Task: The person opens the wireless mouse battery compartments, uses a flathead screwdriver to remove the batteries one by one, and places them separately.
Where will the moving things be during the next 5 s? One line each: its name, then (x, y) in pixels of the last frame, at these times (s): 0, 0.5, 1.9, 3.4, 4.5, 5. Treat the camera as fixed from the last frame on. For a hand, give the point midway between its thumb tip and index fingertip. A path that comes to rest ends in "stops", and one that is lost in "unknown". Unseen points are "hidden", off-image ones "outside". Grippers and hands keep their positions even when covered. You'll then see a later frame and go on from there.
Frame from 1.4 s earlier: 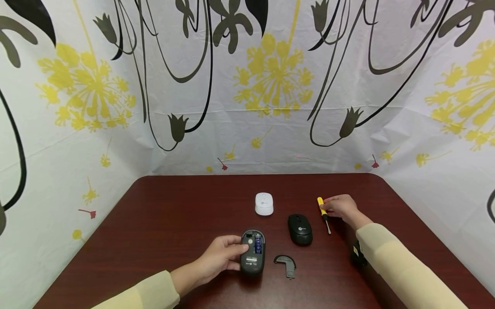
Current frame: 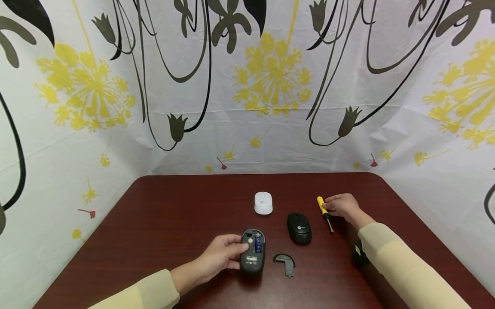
black wireless mouse with gray underside: (252, 251) (252, 251) (254, 253) (255, 262) (248, 257) (246, 254)
blue AA battery: (258, 244) (259, 243) (260, 246) (263, 254) (295, 238) (305, 250)
left hand: (253, 244) (253, 243) (255, 247) (258, 256) (250, 250) (247, 247)
right hand: (329, 204) (327, 196) (272, 232) (268, 246) (295, 230) (306, 242)

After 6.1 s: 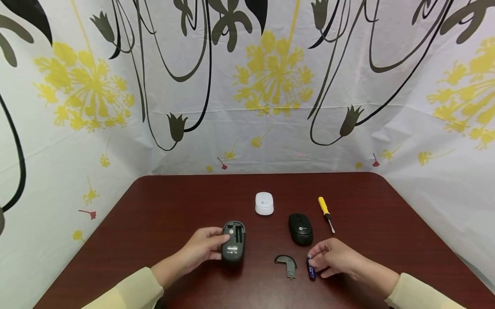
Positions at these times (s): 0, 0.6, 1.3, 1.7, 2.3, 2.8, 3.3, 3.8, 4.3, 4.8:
black wireless mouse with gray underside: (233, 242) (211, 226) (178, 216) (164, 214) (159, 216) stops
left hand: (235, 236) (211, 221) (177, 211) (163, 209) (157, 210) (157, 210) (155, 212) (156, 212) (154, 210) (161, 197)

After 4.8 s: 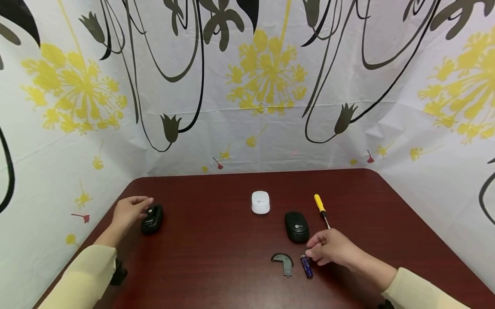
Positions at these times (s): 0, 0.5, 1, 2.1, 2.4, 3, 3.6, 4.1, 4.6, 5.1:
black wireless mouse with red sensor light: (297, 227) (297, 227) (297, 227) (297, 227) (297, 227) (298, 228) (297, 227) (297, 227) (294, 222) (288, 221)
left hand: (156, 199) (197, 201) (245, 211) (289, 228) (292, 230) (294, 230) (296, 229) (297, 227) (292, 222) (285, 221)
right hand: (312, 252) (313, 229) (313, 216) (313, 228) (308, 230) (309, 230) (310, 229) (310, 227) (308, 221) (301, 220)

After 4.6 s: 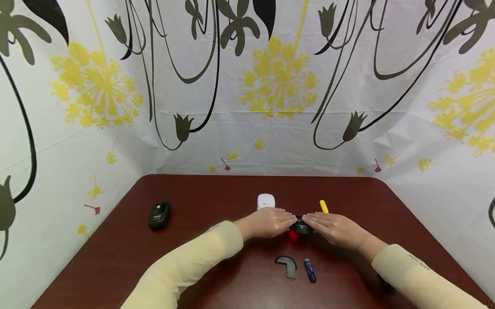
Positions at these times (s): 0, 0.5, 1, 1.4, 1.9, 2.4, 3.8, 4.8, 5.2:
black wireless mouse with red sensor light: (301, 225) (295, 224) (286, 224) (280, 228) (276, 231) (274, 236) (268, 243) stops
curved dark battery cover: hidden hidden hidden (283, 222) (279, 219) (278, 221) (272, 228) stops
left hand: (298, 225) (292, 223) (282, 223) (278, 220) (273, 224) (273, 229) (271, 237) stops
right hand: (314, 225) (307, 223) (297, 222) (291, 221) (288, 220) (286, 226) (278, 225) (271, 231) (270, 231)

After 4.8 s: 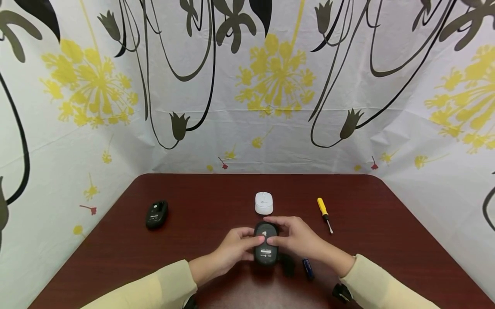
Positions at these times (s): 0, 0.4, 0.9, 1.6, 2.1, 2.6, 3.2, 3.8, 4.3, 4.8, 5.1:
curved dark battery cover: (270, 228) (270, 228) (270, 227) (268, 222) (269, 215) (281, 209) (286, 215) (284, 226) (282, 232) (281, 235) (281, 236)
right hand: (269, 230) (268, 230) (268, 230) (268, 223) (271, 215) (285, 205) (292, 213) (290, 223) (288, 229) stops

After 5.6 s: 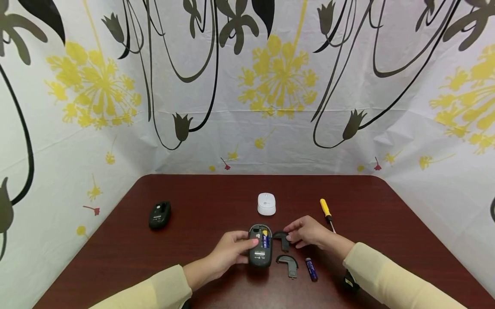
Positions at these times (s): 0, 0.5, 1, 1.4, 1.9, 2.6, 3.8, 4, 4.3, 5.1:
right hand: (290, 235) (291, 235) (291, 236) (292, 233) (299, 216) (327, 194) (331, 204) (330, 205) stops

